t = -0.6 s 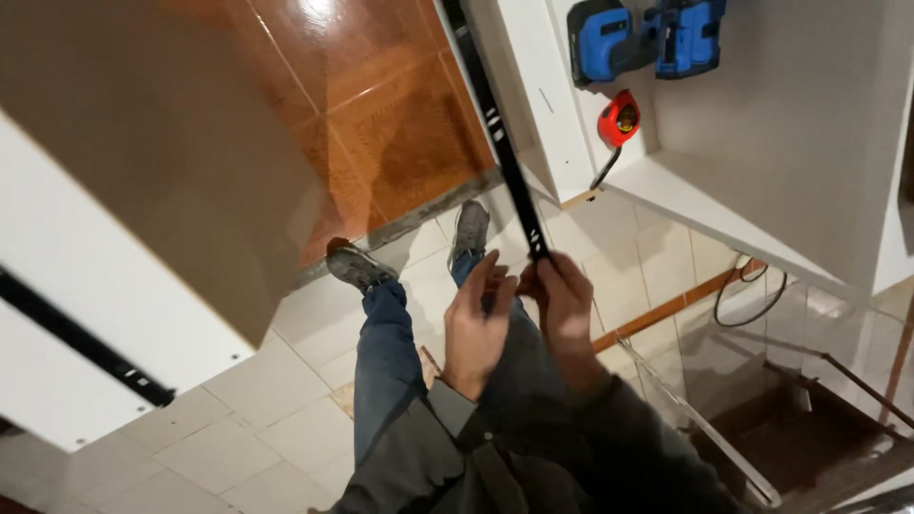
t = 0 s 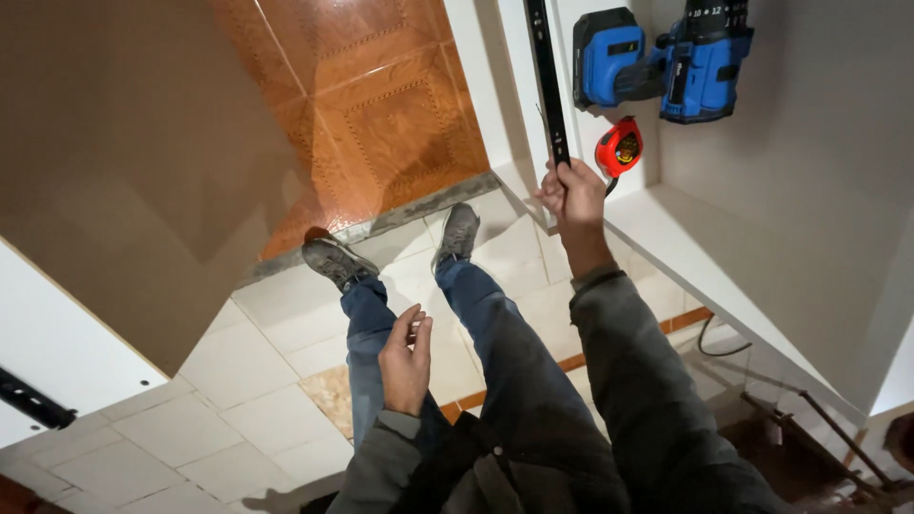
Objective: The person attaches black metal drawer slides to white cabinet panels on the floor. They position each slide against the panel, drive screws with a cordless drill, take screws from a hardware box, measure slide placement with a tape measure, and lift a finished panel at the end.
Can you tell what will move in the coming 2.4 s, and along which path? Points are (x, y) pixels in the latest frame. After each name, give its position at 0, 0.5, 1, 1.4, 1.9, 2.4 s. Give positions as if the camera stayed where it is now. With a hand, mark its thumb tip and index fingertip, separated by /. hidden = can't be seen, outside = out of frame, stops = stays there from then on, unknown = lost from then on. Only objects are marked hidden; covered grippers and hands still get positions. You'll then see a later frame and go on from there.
black metal drawer slide: (543, 50) (545, 42) (523, 67) stops
left hand: (430, 323)/(420, 308) (435, 325)/(428, 311) (398, 338)/(392, 328) (284, 367)/(283, 358) outside/(4, 391) outside/(42, 321)
right hand: (563, 164)/(551, 165) (563, 156)/(555, 160) (458, 256)/(460, 249) (283, 319)/(296, 293) (92, 326)/(122, 262) (97, 318)/(128, 263)

